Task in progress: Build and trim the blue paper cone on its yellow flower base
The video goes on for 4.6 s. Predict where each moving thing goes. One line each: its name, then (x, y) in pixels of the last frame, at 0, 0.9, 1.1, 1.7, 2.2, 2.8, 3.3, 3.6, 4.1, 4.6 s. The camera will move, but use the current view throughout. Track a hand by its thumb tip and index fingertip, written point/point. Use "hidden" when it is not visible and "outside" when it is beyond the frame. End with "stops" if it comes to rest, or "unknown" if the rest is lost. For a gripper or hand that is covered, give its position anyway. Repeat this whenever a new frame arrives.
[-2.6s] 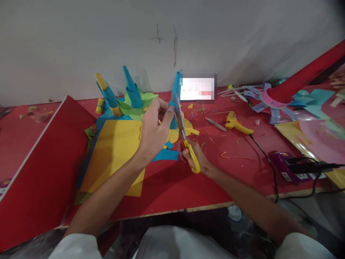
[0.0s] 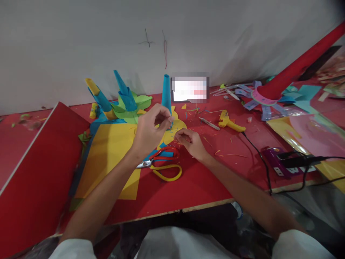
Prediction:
small blue paper piece: (170, 120) (178, 131) (179, 131) (181, 128) (181, 131) (181, 131) (179, 130) (180, 132) (201, 144) (199, 144)
left hand: (178, 119)/(169, 118) (178, 131)/(178, 123) (178, 131)/(178, 124) (180, 130)/(179, 130) (179, 131)/(179, 133) (178, 128)/(176, 132) (176, 128)/(176, 132) (177, 130)/(177, 134) (196, 142)/(196, 146) (193, 142)/(196, 145)
right hand: (176, 134)/(176, 140) (178, 135)/(180, 133) (179, 134)/(179, 134) (183, 131)/(182, 134) (184, 130)/(185, 135) (185, 129)/(185, 134) (183, 130)/(182, 130) (187, 129)/(187, 133) (234, 124)/(230, 120) (232, 127)/(235, 118)

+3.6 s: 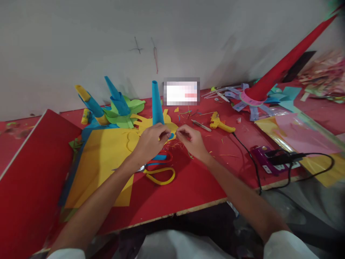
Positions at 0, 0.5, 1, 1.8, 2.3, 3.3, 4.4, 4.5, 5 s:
small blue paper piece: (171, 136) (192, 146) (191, 146) (184, 147) stops
yellow hot glue gun: (218, 123) (219, 121) (220, 122) (216, 128) (210, 137) (203, 145) stops
left hand: (169, 134)/(169, 138) (188, 145)/(188, 149) (185, 145)/(188, 147) (182, 145)/(186, 145) (182, 157)/(182, 155) (183, 157)/(180, 153) (189, 160)/(203, 150) stops
right hand: (178, 132)/(178, 136) (225, 126)/(221, 122) (223, 128)/(225, 119) (207, 131)/(208, 130) (204, 139)/(210, 141) (203, 144)/(208, 145) stops

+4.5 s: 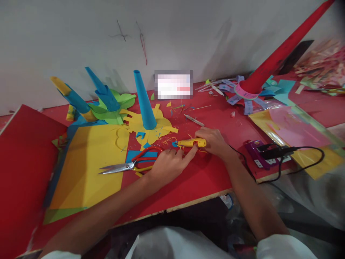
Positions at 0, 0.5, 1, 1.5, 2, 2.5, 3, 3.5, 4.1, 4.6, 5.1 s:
small blue paper piece: (175, 145) (175, 145) (175, 145) (175, 145) (175, 145) (175, 143) (176, 144) (175, 145) (175, 144) (179, 139) (183, 132)
yellow hot glue gun: (194, 143) (193, 143) (194, 143) (193, 143) (194, 142) (194, 142) (200, 127) (195, 126) stops
left hand: (179, 157)/(193, 147) (178, 158)/(192, 147) (178, 157)/(192, 147) (179, 157)/(192, 146) (175, 152)/(175, 148) (169, 151)/(171, 143) (168, 152)/(170, 143) (168, 147)/(171, 145) (168, 146)/(171, 142) (163, 140)/(166, 137) (179, 139)/(175, 140)
right hand: (193, 143)/(199, 143) (195, 142)/(199, 143) (193, 142)/(200, 143) (192, 143)/(199, 143) (195, 144)/(200, 143) (196, 143)/(200, 143) (203, 131)/(201, 127) (186, 141)/(183, 141) (178, 147)/(180, 150) (180, 144)/(180, 148) (188, 132)/(188, 134)

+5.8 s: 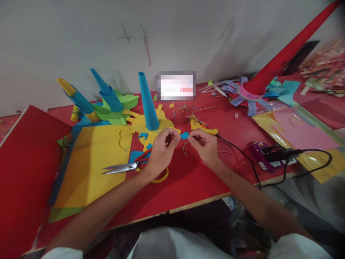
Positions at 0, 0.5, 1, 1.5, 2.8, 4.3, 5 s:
small blue paper piece: (184, 136) (152, 97) (142, 89) (143, 87) (142, 83) stops
left hand: (180, 135)/(178, 139) (149, 96)/(143, 100) (136, 87)/(134, 92) (135, 91)/(134, 91) (138, 84)/(138, 86) stops
right hand: (188, 137)/(188, 140) (177, 85)/(177, 92) (141, 87)/(149, 88) (140, 85)/(149, 89) (142, 82)/(147, 86) (144, 82)/(148, 86) (140, 82)/(148, 86)

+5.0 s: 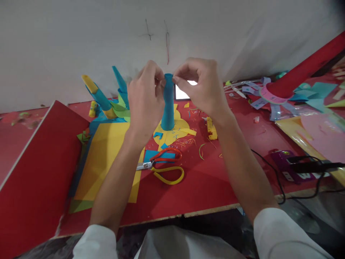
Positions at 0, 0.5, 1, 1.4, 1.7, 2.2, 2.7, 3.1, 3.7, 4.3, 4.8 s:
left hand: (163, 83)/(164, 85) (166, 82)/(165, 83) (169, 80)/(170, 81) (171, 79)/(171, 80) (167, 83)/(169, 80) (165, 84)/(169, 83) (165, 84)/(169, 84) (170, 82)/(170, 83) (189, 72)/(178, 81) (214, 101)/(202, 114) (187, 82)/(172, 106)
right hand: (168, 79)/(176, 84) (170, 78)/(177, 84) (168, 78)/(174, 83) (167, 78)/(171, 82) (167, 79)/(170, 79) (165, 78)/(169, 82) (167, 78)/(169, 82) (170, 81)/(172, 83) (180, 61)/(180, 73) (188, 55)/(186, 69) (182, 63)/(182, 76)

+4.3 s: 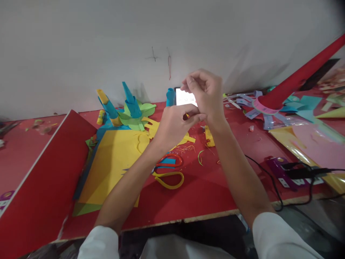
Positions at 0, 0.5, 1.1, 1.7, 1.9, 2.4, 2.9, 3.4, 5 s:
left hand: (208, 113)/(199, 123) (185, 98)/(173, 116) (169, 100)/(170, 95) (171, 96)/(170, 96) (172, 97)/(167, 99) (171, 98)/(167, 102) (170, 99)/(167, 102) (172, 97)/(167, 102) (173, 96)/(168, 101)
right hand: (186, 77)/(185, 87) (182, 83)/(182, 92) (170, 95)/(171, 97) (169, 96)/(172, 98) (170, 96)/(174, 97) (170, 97)/(175, 100) (171, 98)/(176, 100) (169, 96)/(174, 98) (168, 95)/(175, 99)

